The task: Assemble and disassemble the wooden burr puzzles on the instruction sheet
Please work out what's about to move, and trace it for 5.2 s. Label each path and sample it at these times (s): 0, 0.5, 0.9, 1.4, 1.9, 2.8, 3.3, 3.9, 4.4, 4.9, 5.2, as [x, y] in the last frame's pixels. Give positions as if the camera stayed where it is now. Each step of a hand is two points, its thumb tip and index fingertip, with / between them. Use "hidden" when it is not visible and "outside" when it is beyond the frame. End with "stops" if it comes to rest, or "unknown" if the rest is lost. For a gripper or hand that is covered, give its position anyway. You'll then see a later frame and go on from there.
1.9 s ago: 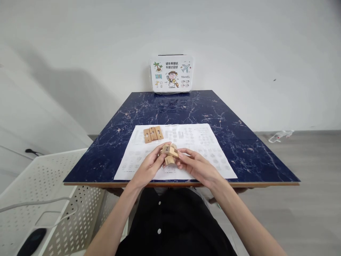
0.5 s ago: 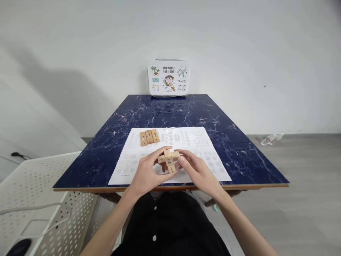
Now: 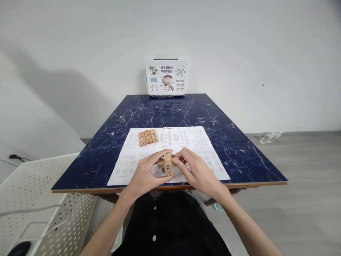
light wooden block burr puzzle: [167, 164] [166, 163] [187, 142] [195, 138] stops
flat notched wooden slat: [142, 139] [142, 139] hidden hidden hidden [154, 163] [152, 162] [153, 161] [147, 154] stops
flat slotted wooden slat marked 1: [148, 137] [148, 137] [148, 137] [148, 138] [152, 148] [165, 164] [165, 164] [165, 164] [165, 164] [165, 164] [167, 161]
flat notched wooden slat: [155, 136] [155, 136] [155, 136] [153, 136] [158, 146] [171, 160] [176, 158] [178, 157] stops
left hand: [173, 174]/[172, 152] [172, 172]/[171, 148] [156, 151]/[150, 133] [159, 143]/[153, 130] [164, 155]/[157, 135] [158, 174]/[154, 148] [150, 166]/[152, 151] [153, 165]/[148, 164] [145, 157]/[142, 153] [172, 168]/[165, 170] [170, 166]/[167, 167]
right hand: [175, 160]/[174, 165] [173, 156]/[173, 164] [191, 140]/[193, 146] [198, 139]/[205, 138] [187, 157]/[186, 155] [175, 167]/[172, 161] [175, 165]/[176, 159] [181, 160]/[181, 157] stops

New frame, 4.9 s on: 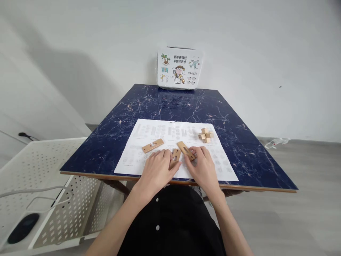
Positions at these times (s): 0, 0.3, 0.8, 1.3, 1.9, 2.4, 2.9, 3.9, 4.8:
flat notched wooden slat: [153, 146] [153, 146] [153, 146] [153, 146] [153, 146] [153, 146] [153, 146] [153, 146] [179, 150]
flat slotted wooden slat marked 1: [175, 157] [178, 154] [184, 147] [180, 142] [169, 141] [168, 143] [171, 138] [132, 131] [155, 136]
flat notched wooden slat: [186, 151] [186, 149] [186, 146] [186, 143] [178, 144] [175, 145] [166, 145] [133, 141] [151, 145]
left hand: [179, 161]/[172, 163] [177, 160]/[174, 160] [176, 154]/[172, 149] [168, 148]/[169, 148] [160, 147]/[162, 146] [162, 148]/[164, 146] [164, 149]/[162, 146] [130, 141]/[132, 144] [149, 143]/[151, 149]
right hand: [187, 155]/[188, 150] [188, 154]/[188, 150] [191, 151]/[188, 151] [192, 151]/[186, 150] [182, 156]/[178, 143] [178, 159]/[175, 140] [174, 161]/[171, 143] [160, 152]/[154, 137] [182, 148]/[184, 156]

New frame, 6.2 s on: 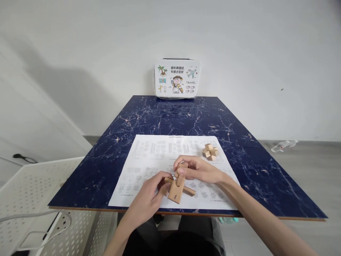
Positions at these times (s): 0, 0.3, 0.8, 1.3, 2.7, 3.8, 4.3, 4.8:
flat notched wooden slat: [181, 173] [177, 177] [177, 178] [177, 176] [200, 160] stops
flat slotted wooden slat marked 1: [176, 190] [174, 189] [174, 190] [173, 187] [202, 164] stops
flat notched wooden slat: [185, 190] [184, 186] [184, 187] [182, 185] [208, 166] stops
left hand: [170, 182]/[174, 185] [169, 180]/[171, 182] [168, 178]/[169, 183] [163, 173]/[166, 172] [168, 177]/[169, 175] stops
right hand: [177, 172]/[175, 174] [174, 170]/[172, 173] [174, 172]/[173, 177] [178, 169]/[180, 178] [192, 183]/[199, 196] [197, 187]/[213, 201] [196, 187]/[212, 201] [220, 173]/[238, 192]

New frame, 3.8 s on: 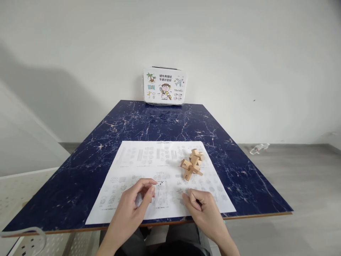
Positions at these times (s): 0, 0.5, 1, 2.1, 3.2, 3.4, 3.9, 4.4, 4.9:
light wooden block burr puzzle: [196, 156] [196, 156] [196, 156] [166, 179] [159, 191] [158, 192] [159, 195] [158, 201] [151, 197]
left hand: [154, 188]/[155, 185] [154, 189]/[156, 185] [153, 189]/[156, 185] [154, 193]/[151, 175] [161, 201]/[155, 175] [162, 203]/[154, 176] [164, 209]/[155, 178] [163, 221]/[159, 190] [160, 205]/[156, 180]
right hand: [185, 195]/[201, 208] [185, 195]/[200, 209] [206, 179]/[223, 197] [172, 182]/[169, 178] [170, 195]/[165, 192] [169, 196]/[165, 190] [170, 198]/[166, 193] [167, 206]/[165, 201] [163, 205]/[155, 189]

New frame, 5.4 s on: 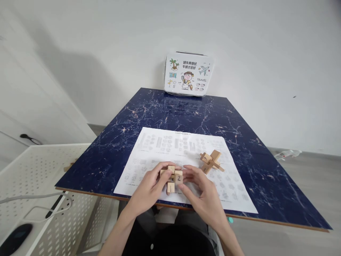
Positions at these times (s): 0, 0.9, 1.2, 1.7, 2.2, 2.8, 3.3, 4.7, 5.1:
light wooden block burr puzzle: [172, 178] [167, 172] [167, 169] [183, 169] [184, 177] [183, 170] [184, 171] [144, 132] [144, 132]
left hand: [172, 169]/[178, 165] [164, 166]/[168, 161] [166, 168]/[168, 159] [184, 175]/[182, 175] [180, 178]/[170, 202] [168, 167]/[164, 177] [188, 191]/[183, 161] [142, 159]/[133, 168] [137, 163]/[126, 176]
right hand: [180, 183]/[182, 167] [186, 181]/[187, 166] [180, 181]/[181, 166] [187, 182]/[182, 179] [186, 189]/[191, 199] [191, 179]/[202, 192] [198, 181]/[195, 177] [201, 184]/[196, 181] [200, 184]/[194, 182]

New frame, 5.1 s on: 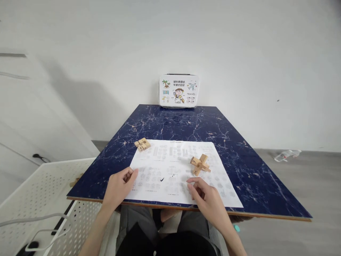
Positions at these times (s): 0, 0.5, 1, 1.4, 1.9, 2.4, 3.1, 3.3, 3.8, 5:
flat notched wooden slat: [197, 163] [197, 163] [197, 163] [197, 162] [179, 150] [175, 150] [175, 151] [175, 151] [174, 152] [177, 156]
flat slotted wooden slat marked 1: [200, 165] [200, 165] [200, 165] [200, 165] [181, 156] [174, 158] [175, 160] [176, 160] [175, 161] [172, 155]
flat notched wooden slat: [205, 168] [205, 168] [205, 168] [205, 166] [185, 153] [179, 152] stops
left hand: [137, 171]/[129, 182] [138, 170]/[129, 181] [138, 170]/[129, 181] [138, 171]/[129, 181] [181, 168]/[175, 144] [180, 166]/[178, 147] [180, 170]/[177, 147] [180, 169]/[176, 147] [179, 168]/[177, 148] [181, 167]/[181, 142]
right hand: [190, 184]/[187, 185] [190, 188]/[188, 192] [189, 187]/[188, 193] [206, 173]/[208, 167] [188, 151]/[189, 155] [181, 154]/[183, 157] [182, 154]/[182, 157] [182, 154]/[182, 158] [182, 157]/[180, 159] [182, 153]/[183, 157]

